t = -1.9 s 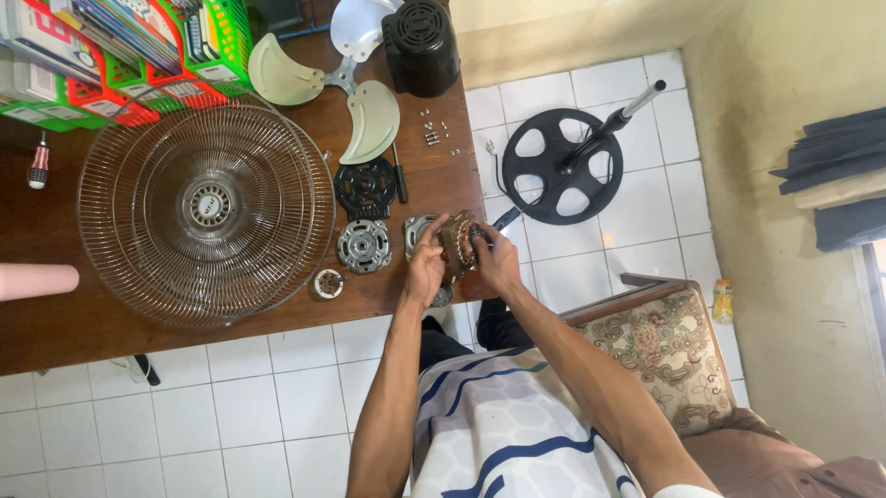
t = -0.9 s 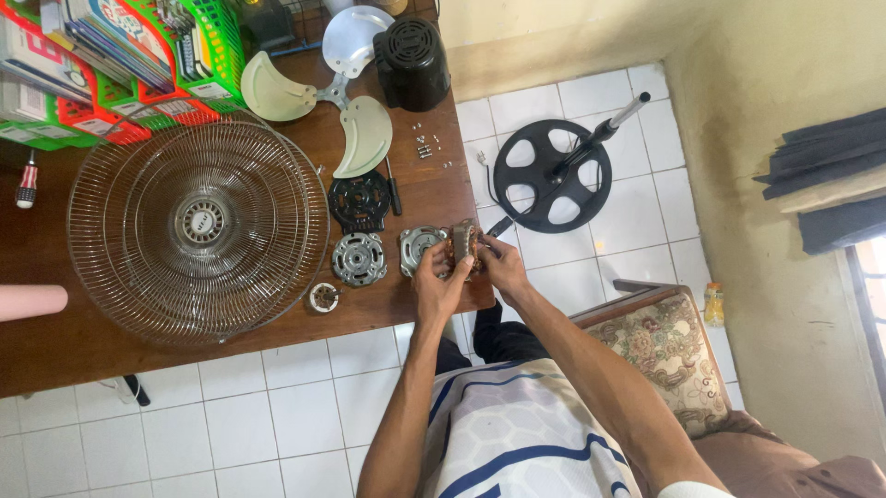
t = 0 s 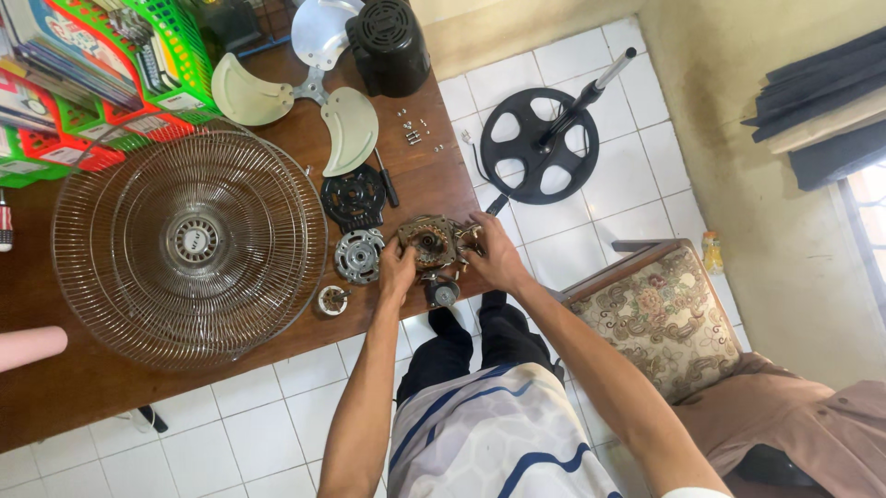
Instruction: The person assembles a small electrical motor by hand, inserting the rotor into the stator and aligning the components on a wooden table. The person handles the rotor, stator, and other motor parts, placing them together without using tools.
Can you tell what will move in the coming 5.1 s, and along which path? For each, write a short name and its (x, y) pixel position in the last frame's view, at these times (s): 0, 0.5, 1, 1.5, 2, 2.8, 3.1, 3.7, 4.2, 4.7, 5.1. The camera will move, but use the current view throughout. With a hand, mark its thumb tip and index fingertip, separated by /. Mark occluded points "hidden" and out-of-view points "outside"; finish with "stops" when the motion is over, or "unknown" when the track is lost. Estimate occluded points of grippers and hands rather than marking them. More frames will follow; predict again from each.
metal motor end housing with gearbox: (431, 264) (431, 264) (431, 264) (431, 264) (403, 245) (389, 269) (386, 266) (384, 260) stops
left hand: (412, 249)/(414, 235) (415, 255)/(410, 239) (411, 255)/(412, 243) (414, 252)/(409, 244) (418, 257)/(410, 248) (406, 267)/(407, 263) (408, 267)/(407, 261) (412, 261)/(407, 251) (414, 265)/(415, 253) (416, 265)/(415, 252) (424, 267)/(413, 254)
right hand: (467, 253)/(474, 213) (458, 257)/(451, 218) (452, 257)/(461, 228) (454, 260)/(460, 220) (432, 286)/(413, 226) (427, 273)/(416, 221) (418, 272)/(418, 222) (429, 261)/(432, 207) (420, 260)/(424, 212) stops

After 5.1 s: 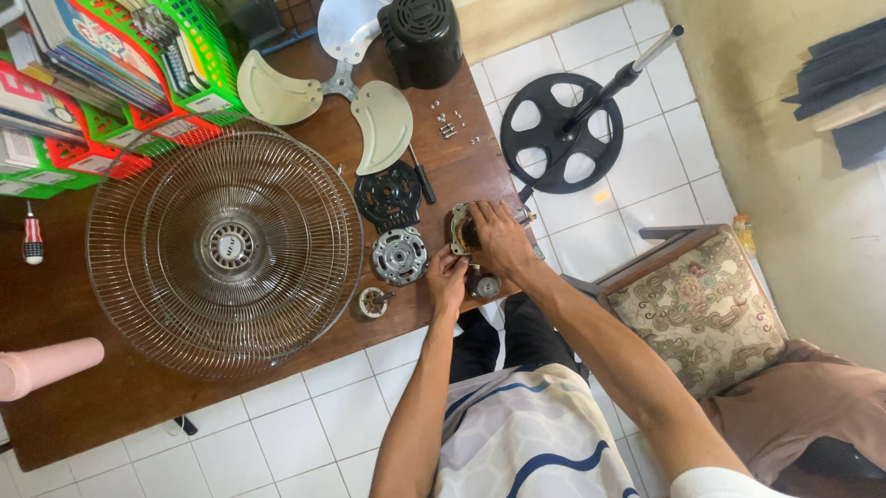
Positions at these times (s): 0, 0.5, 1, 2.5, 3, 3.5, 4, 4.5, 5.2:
metal motor end housing with gearbox: (469, 255) (472, 251) (480, 246) (475, 244) (476, 237) (477, 236) (481, 246) stops
left hand: (465, 261)/(453, 247) (464, 261)/(456, 244) (464, 223)/(453, 208) (452, 238)/(443, 225) (458, 235)/(448, 222) (461, 236)/(450, 227) (474, 252)/(447, 233) (457, 227)/(459, 216) (454, 223)/(456, 215)
right hand: (475, 257)/(473, 202) (473, 256)/(471, 202) (519, 256)/(530, 228) (505, 220)/(515, 218) (513, 228)/(515, 202) (494, 228)/(506, 203) (494, 216)/(496, 207) (494, 215)/(499, 211) (505, 210)/(504, 205)

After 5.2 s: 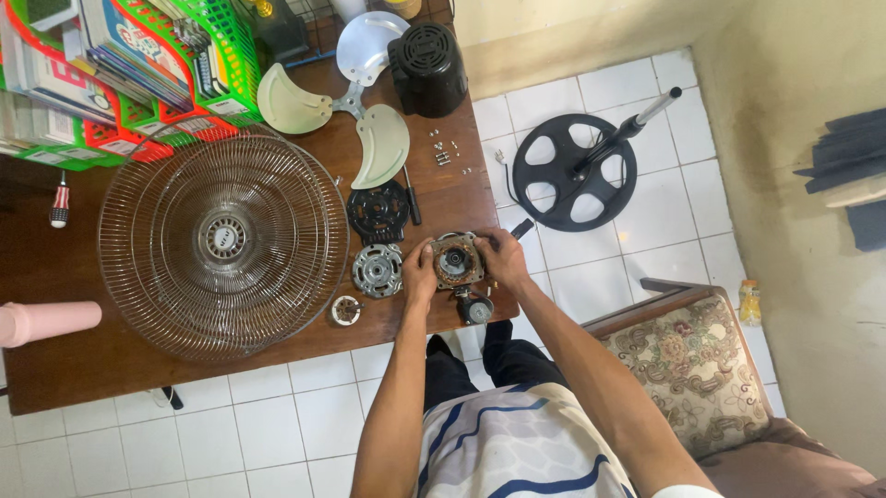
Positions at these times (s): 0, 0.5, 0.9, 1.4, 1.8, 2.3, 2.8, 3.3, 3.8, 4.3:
left hand: (428, 247)/(432, 240) (433, 275)/(433, 270) (432, 274)/(435, 269) (428, 274)/(426, 266) (440, 272)/(433, 260) (441, 270)/(435, 260) (442, 272)/(436, 263) (443, 272)/(439, 265) (430, 274)/(435, 274) (434, 276)/(442, 280)
right hand: (478, 240)/(479, 235) (479, 270)/(488, 262) (477, 268)/(485, 262) (477, 272)/(484, 256) (478, 292)/(482, 261) (485, 290)/(493, 269) (489, 280)/(496, 259) (481, 270)/(488, 268) (473, 285)/(471, 238) (472, 288)/(458, 233)

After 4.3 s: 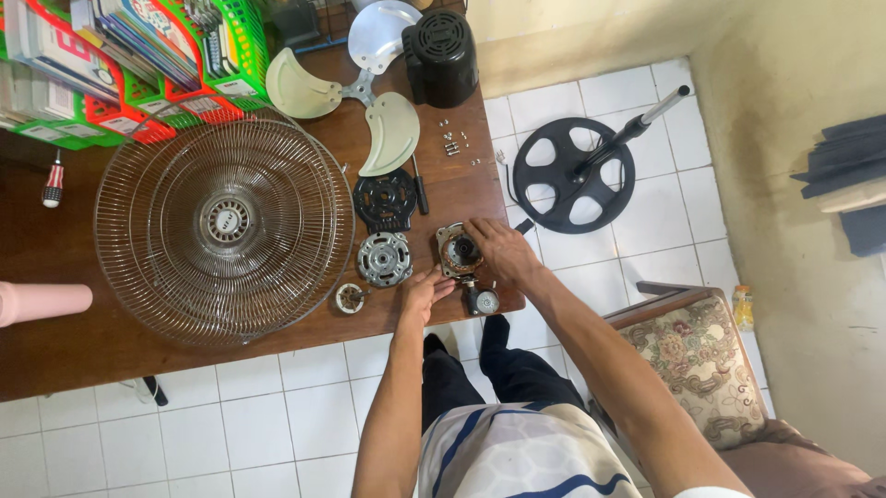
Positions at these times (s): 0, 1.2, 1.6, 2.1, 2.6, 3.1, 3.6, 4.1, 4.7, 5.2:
cylindrical metal rotor with shaft: (349, 297) (349, 297) (349, 297) (349, 297) (349, 297) (347, 295) (358, 285) (360, 289) (365, 278) (430, 288)
left hand: (439, 267)/(446, 272) (450, 264)/(437, 252) (449, 265)/(431, 250) (387, 316)/(372, 291) (320, 338)/(312, 321) (342, 306)/(334, 298) (358, 290)/(356, 283) (356, 301)/(338, 284) (362, 300)/(351, 265) (423, 341)/(398, 255)
right hand: (480, 276)/(469, 221) (486, 263)/(485, 238) (484, 270)/(487, 238) (442, 306)/(446, 271) (379, 322)/(383, 290) (369, 295)/(374, 274) (370, 285)/(379, 274) (375, 296)/(375, 289) (413, 293)/(407, 281) (530, 295)/(506, 281)

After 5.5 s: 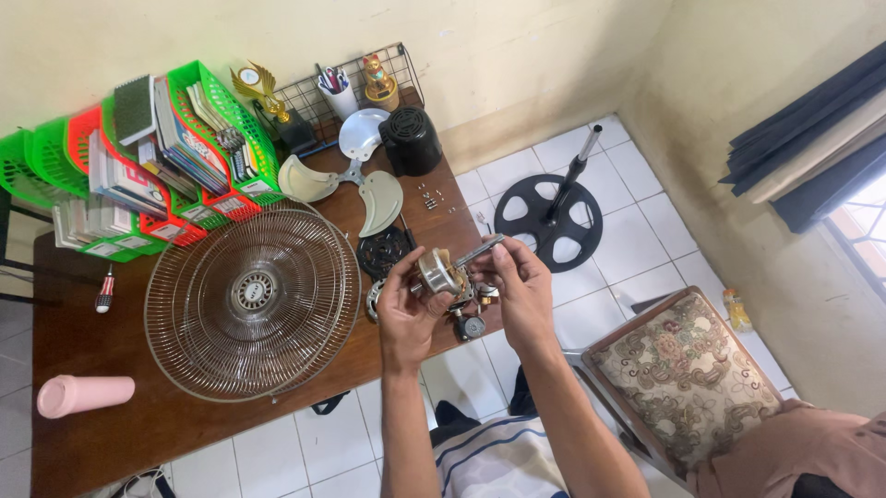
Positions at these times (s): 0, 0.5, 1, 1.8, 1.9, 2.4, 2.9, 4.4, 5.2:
cylindrical metal rotor with shaft: (438, 271) (465, 266) (490, 273) (436, 271) (432, 271) (421, 278) (397, 283) (424, 278) (432, 279)
left hand: (451, 294)/(425, 248) (491, 289)/(446, 252) (510, 301)/(465, 263) (450, 295)/(410, 274) (439, 300)/(405, 275) (397, 305)/(406, 278) (372, 289)/(385, 269) (432, 299)/(427, 263) (450, 302)/(416, 262)
right hand: (499, 247)/(485, 239) (495, 273)/(485, 240) (519, 270)/(493, 254) (468, 272)/(441, 260) (452, 273)/(441, 248) (422, 309)/(431, 264) (422, 294)/(425, 258) (442, 305)/(439, 265) (461, 307)/(464, 256)

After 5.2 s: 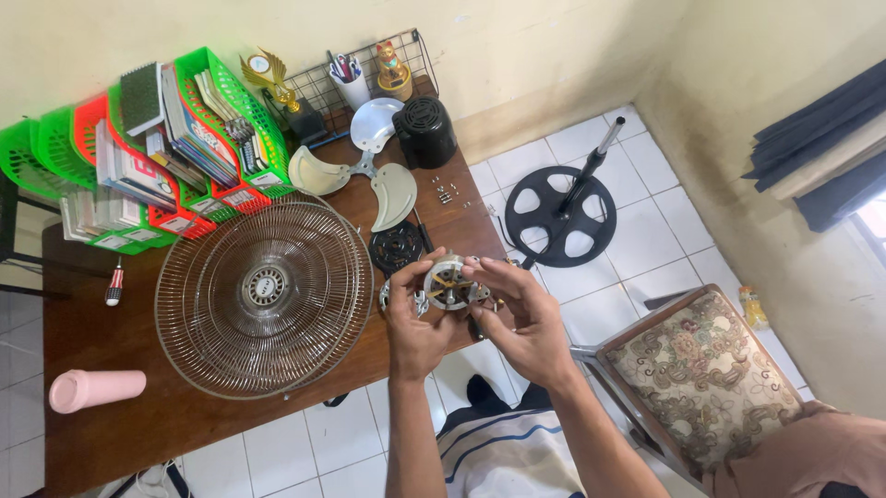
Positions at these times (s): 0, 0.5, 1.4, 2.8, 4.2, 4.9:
cylindrical metal rotor with shaft: (448, 282) (479, 264) (488, 244) (463, 273) stops
left hand: (466, 305)/(432, 265) (493, 287)/(457, 249) (498, 276)/(468, 232) (468, 301)/(443, 259) stops
right hand: (479, 312)/(483, 261) (504, 269)/(486, 246) (498, 267)/(507, 235) (492, 282)/(482, 259) (467, 284)/(463, 275) (467, 286)/(464, 279)

